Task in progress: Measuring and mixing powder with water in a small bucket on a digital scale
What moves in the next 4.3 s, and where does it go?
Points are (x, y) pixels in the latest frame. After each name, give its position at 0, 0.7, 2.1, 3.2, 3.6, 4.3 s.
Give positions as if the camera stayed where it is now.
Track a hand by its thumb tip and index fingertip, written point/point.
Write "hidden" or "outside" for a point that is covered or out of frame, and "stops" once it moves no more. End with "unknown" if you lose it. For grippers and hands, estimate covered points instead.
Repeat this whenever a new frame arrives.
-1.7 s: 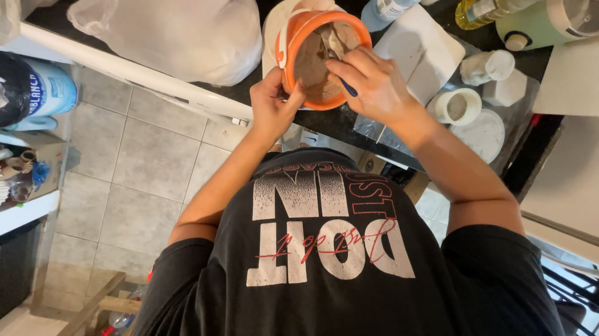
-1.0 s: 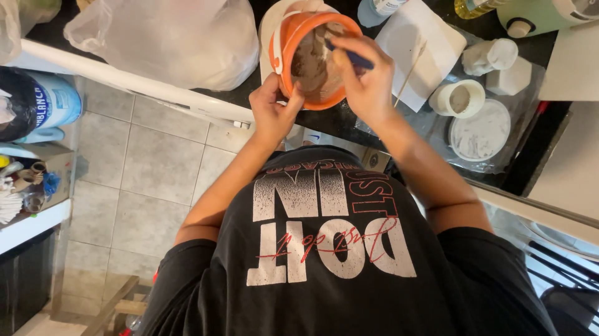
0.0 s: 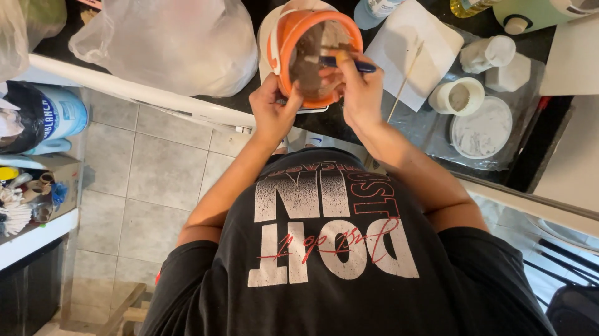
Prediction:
small orange bucket: (316, 56) (317, 58) (319, 54) (310, 53) (312, 54) (294, 38)
blue-handled metal spoon: (335, 62) (335, 71) (337, 65) (316, 94) (310, 97) (306, 67)
left hand: (299, 82)/(284, 100) (294, 79)/(276, 97) (302, 82)/(289, 97) (281, 74)/(269, 91) (283, 72)/(271, 91) (266, 53)/(260, 73)
right hand: (340, 56)/(331, 57) (330, 73)/(331, 65) (339, 62)/(331, 60) (312, 97)/(307, 86) (301, 95)/(297, 86) (399, 33)/(408, 23)

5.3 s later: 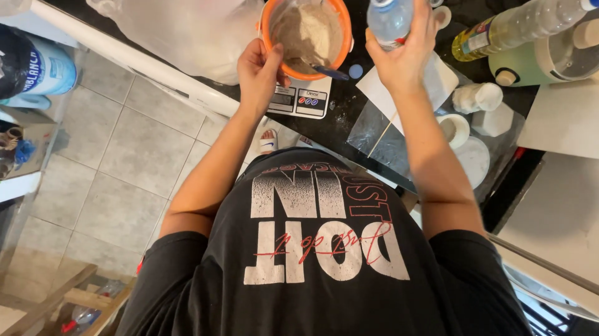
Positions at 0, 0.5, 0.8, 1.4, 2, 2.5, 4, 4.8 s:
small orange bucket: (306, 35) (308, 36) (308, 36) (312, 38) (310, 37) (308, 35) (324, 45) (323, 43)
blue-handled metal spoon: (319, 68) (319, 68) (319, 68) (319, 68) (319, 68) (319, 68) (337, 70) (354, 68)
light blue plastic water bottle: (390, 19) (394, 44) (396, 49) (404, 50) (391, 23) stops
left hand: (280, 45)/(269, 64) (283, 43)/(271, 61) (283, 42)/(271, 60) (286, 43)/(275, 60) (284, 43)/(275, 60) (283, 48)/(272, 63) (310, 60)/(291, 75) (297, 58)/(284, 73)
right hand: (371, 30)/outside (380, 58)/(380, 2) (382, 61)/(377, 4) (381, 68)/(374, 8) (370, 37)/(399, 5) (379, 54)/(419, 35) (339, 65)/(333, 66) (347, 66)/(344, 58)

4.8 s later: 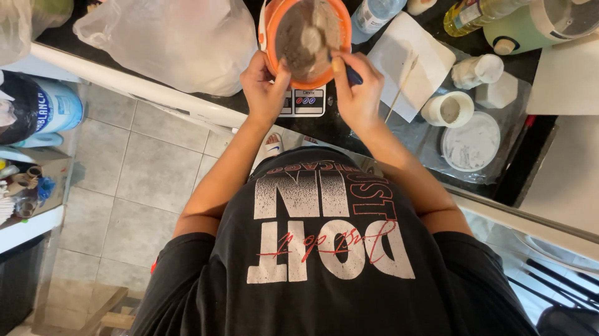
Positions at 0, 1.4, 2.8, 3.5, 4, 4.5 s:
small orange bucket: (307, 41) (316, 48) (319, 46) (295, 41) (295, 44) (300, 50)
blue-handled metal spoon: (341, 62) (331, 90) (330, 79) (311, 83) stops
light blue plastic water bottle: (376, 15) (376, 15) (376, 15) (375, 12) (386, 18) (396, 55)
left hand: (284, 60)/(274, 77) (293, 68)/(275, 84) (289, 61)/(277, 80) (265, 55)/(257, 75) (265, 57)/(255, 78) (273, 63)/(262, 84)
right hand: (334, 60)/(331, 53) (320, 89)/(321, 79) (322, 74)/(316, 67) (356, 21)/outside (367, 19)/outside (366, 67)/(349, 26)

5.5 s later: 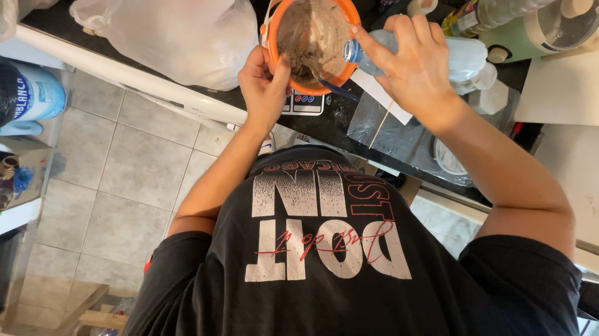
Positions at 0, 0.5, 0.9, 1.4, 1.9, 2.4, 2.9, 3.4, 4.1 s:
small orange bucket: (314, 44) (310, 37) (302, 30) (318, 31) (311, 37) (313, 38) (319, 43) (318, 42) (322, 46)
blue-handled metal spoon: (328, 86) (328, 86) (328, 86) (327, 77) (338, 49) (342, 51) (347, 72) (340, 59) (344, 75)
light blue plastic water bottle: (414, 55) (391, 24) (388, 7) stops
left hand: (285, 55)/(272, 76) (280, 50)/(269, 71) (271, 48)/(261, 68) (287, 49)/(275, 69) (289, 52)/(275, 69) (280, 52)/(272, 71) (285, 56)/(275, 77) (296, 57)/(283, 76) (289, 55)/(278, 74)
right hand: (379, 77)/(355, 28) (367, 33)/outside (367, 10)/outside (313, 91)/(316, 72) (345, 53)/(326, 47) (353, 48)/(343, 46) (337, 68)/(332, 65) (345, 54)/(336, 57) (331, 68)/(326, 65)

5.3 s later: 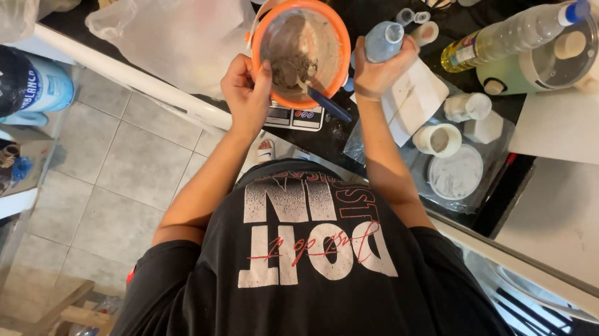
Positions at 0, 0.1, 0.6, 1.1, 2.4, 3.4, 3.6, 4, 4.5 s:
small orange bucket: (300, 54) (299, 55) (307, 53) (310, 58) (305, 53) (325, 79) (326, 78) stops
blue-handled metal spoon: (317, 96) (317, 96) (317, 96) (317, 96) (317, 96) (337, 103) (360, 90) (348, 103) (348, 103)
light blue plastic water bottle: (381, 45) (384, 50) (390, 88) (398, 101) (386, 45) stops
left hand: (265, 63)/(254, 84) (264, 62)/(253, 83) (272, 60)/(260, 82) (277, 66)/(264, 87) (267, 53)/(257, 81) (296, 75)/(276, 97) (299, 77)/(279, 98) (300, 81)/(284, 101) (295, 76)/(280, 98)
right hand: (361, 38)/(402, 36) (364, 43)/(404, 37) (373, 94)/(375, 37) (372, 111)/(360, 57) (345, 122)/(354, 104) (340, 112)/(334, 103) (357, 103)/(360, 95) (362, 95)/(351, 93) (345, 110)/(347, 103)

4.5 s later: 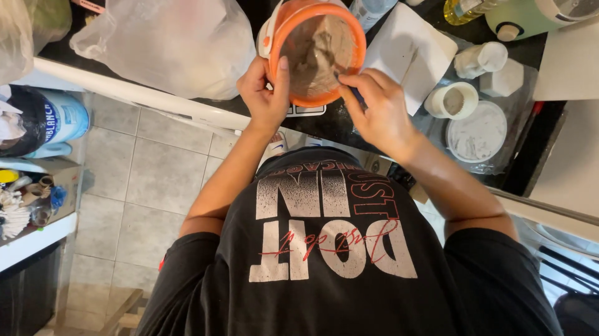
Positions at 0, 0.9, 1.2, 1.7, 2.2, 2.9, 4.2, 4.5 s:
small orange bucket: (316, 53) (314, 48) (313, 52) (310, 49) (310, 46) (293, 47) (294, 45) (292, 41)
blue-handled metal spoon: (340, 78) (340, 72) (339, 70) (323, 97) (326, 83) (318, 77) (318, 79) (304, 80)
left hand: (281, 61)/(270, 87) (280, 57)/(270, 83) (283, 58)/(270, 85) (289, 59)/(276, 83) (287, 56)/(273, 81) (264, 49)/(252, 76) (259, 50)/(247, 77) (254, 47)/(245, 73)
right hand: (339, 86)/(341, 79) (336, 72)/(332, 68) (336, 66)/(332, 64) (315, 89)/(313, 85) (323, 79)/(320, 76) (311, 77)/(312, 71) (306, 89)/(306, 82) (296, 88)/(296, 82)

